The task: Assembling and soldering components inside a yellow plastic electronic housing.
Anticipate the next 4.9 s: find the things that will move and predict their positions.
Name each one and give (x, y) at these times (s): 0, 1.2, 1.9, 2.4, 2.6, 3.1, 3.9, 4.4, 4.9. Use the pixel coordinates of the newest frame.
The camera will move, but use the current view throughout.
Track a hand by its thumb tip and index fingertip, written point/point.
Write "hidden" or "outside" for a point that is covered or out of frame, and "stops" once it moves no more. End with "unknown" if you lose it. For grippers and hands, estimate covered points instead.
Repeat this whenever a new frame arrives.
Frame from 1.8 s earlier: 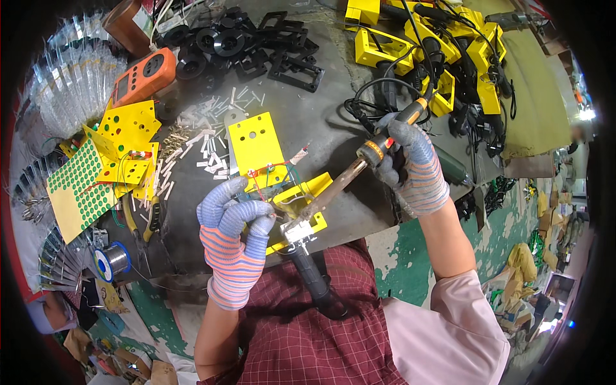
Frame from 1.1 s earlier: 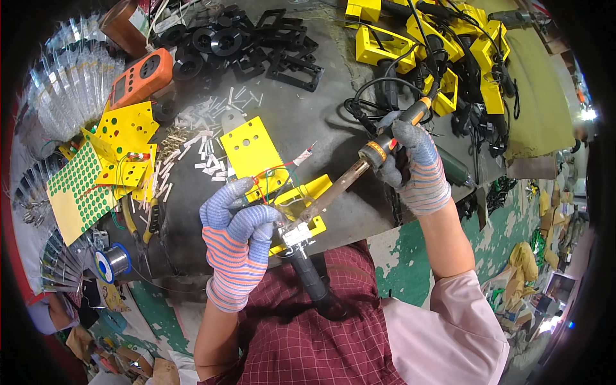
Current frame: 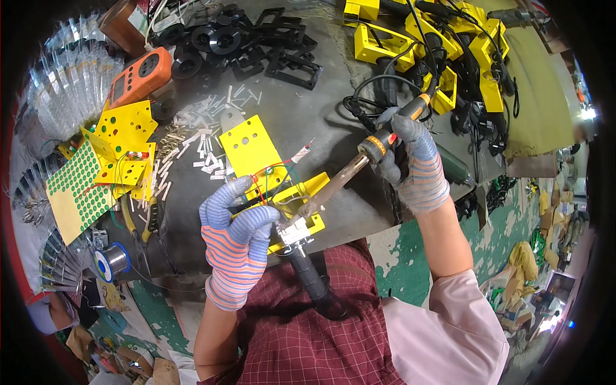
left hand: (270, 219)/(270, 214) (264, 220)/(267, 218) (268, 221)/(267, 218) (272, 224)/(271, 217) (271, 225)/(270, 217) (236, 225)/(234, 217) (257, 228)/(262, 221) (265, 229)/(270, 225) (219, 230)/(220, 225)
right hand: (399, 116)/(380, 122) (411, 115)/(394, 119) (404, 114)/(388, 118) (406, 115)/(389, 119) (406, 115)/(388, 119) (403, 114)/(385, 118) (399, 116)/(381, 119) stops

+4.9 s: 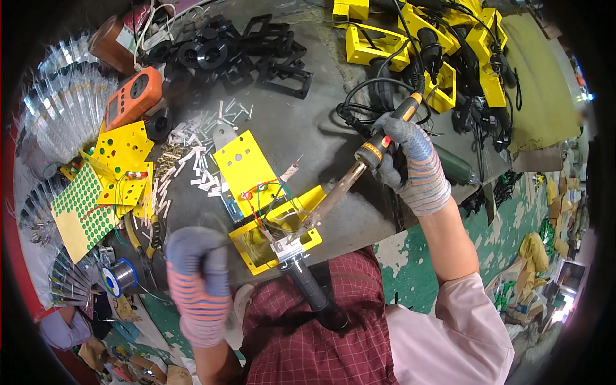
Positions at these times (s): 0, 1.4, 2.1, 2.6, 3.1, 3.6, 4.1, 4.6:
orange and black soldering iron: (370, 155) (371, 153) (371, 153) (370, 155) (405, 66) (224, 16) (214, 35) (214, 35)
left hand: (217, 248)/(217, 243) (283, 229)/(289, 202) (282, 225)/(289, 204) (283, 226)/(288, 208) (284, 226)/(290, 206) (288, 226)/(299, 203) (281, 224)/(288, 206) (278, 223)/(288, 208)
right hand: (392, 123)/(375, 128) (394, 121)/(380, 125) (395, 120)/(380, 122) (395, 117)/(386, 135) (450, 41)/(426, 46) (210, 33)/(210, 3) (299, 95)/(270, 56) (317, 250)/(317, 234)

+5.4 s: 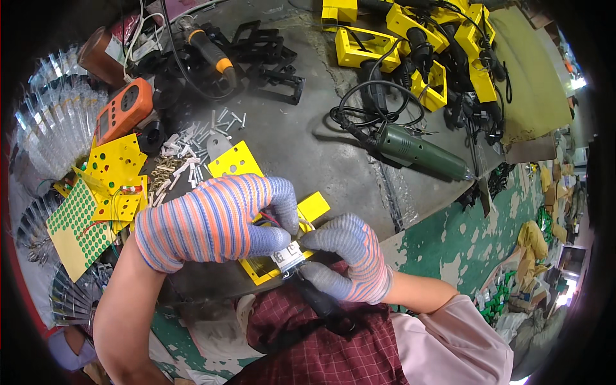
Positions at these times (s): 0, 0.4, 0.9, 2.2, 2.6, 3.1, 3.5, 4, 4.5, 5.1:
white and metal thermostat switch: (288, 257) (295, 257) (295, 249) (298, 240) (291, 243) (291, 244) (285, 247) (280, 252) (278, 245) (278, 243)
left hand: (290, 245)/(284, 229) (259, 227)/(253, 206) (302, 265)/(278, 264) (271, 239)/(267, 234) (266, 242)/(261, 241) (266, 249)/(269, 246) (266, 255)/(270, 252) (261, 250)/(255, 244) (253, 248)/(256, 248) (257, 258)/(259, 257)
right hand: (306, 271)/(306, 244) (336, 236)/(335, 217) (274, 230)/(280, 216) (297, 266)/(308, 250) (298, 265)/(302, 245) (295, 267)/(308, 249) (293, 267)/(303, 248) (288, 273)/(295, 256) (292, 273)/(288, 246) (291, 271)/(288, 248)

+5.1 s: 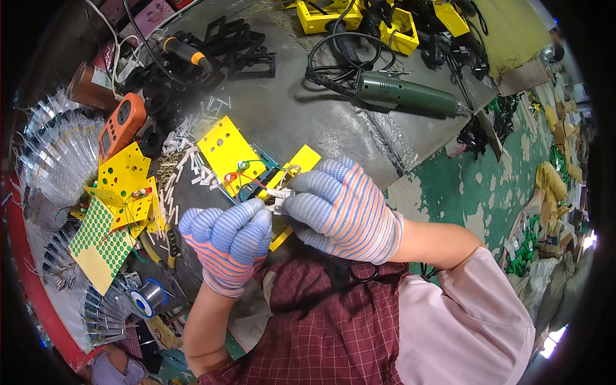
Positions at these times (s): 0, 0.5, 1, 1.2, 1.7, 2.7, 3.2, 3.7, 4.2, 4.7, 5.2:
yellow housing with black handle: (275, 207) (275, 207) (275, 207) (275, 207) (269, 214) (294, 240) (266, 224) (236, 229) (246, 220) (247, 212) (243, 213)
yellow cover plate with indicator lights: (231, 156) (231, 156) (231, 156) (231, 156) (231, 156) (219, 269) (213, 281) (248, 303) (271, 268) (267, 258) (265, 256)
white and metal thermostat switch: (279, 200) (278, 203) (279, 201) (278, 202) (286, 199) (290, 229) (257, 214) (257, 222) (256, 233) hidden hidden
left hand: (265, 223)/(265, 219) (263, 224)/(268, 217) (259, 228)/(275, 217) (261, 225)/(272, 215) (197, 197)/(200, 178) (231, 275)/(213, 230) (222, 290)/(206, 273) (240, 280)/(241, 269) (255, 255)/(248, 244) (271, 264)/(233, 220) (257, 266)/(229, 227)
right hand: (299, 228)/(289, 203) (298, 227)/(292, 202) (299, 229)/(293, 205) (297, 225)/(296, 202) (308, 227)/(305, 189) (401, 187)/(410, 173) (263, 235)/(273, 191) (272, 252)/(255, 228) (299, 262)/(301, 253) (290, 249)/(293, 255) (286, 247)/(292, 257)

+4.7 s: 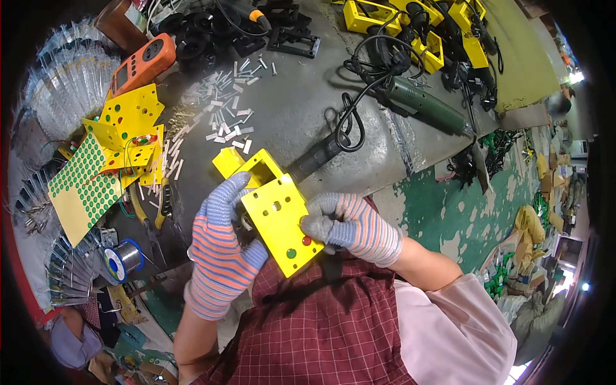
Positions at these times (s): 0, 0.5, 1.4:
left hand: (275, 237)/(245, 182) (259, 237)/(240, 189) (275, 236)/(262, 223)
right hand: (303, 221)/(301, 230) (301, 217)/(302, 231) (295, 230)/(308, 243)

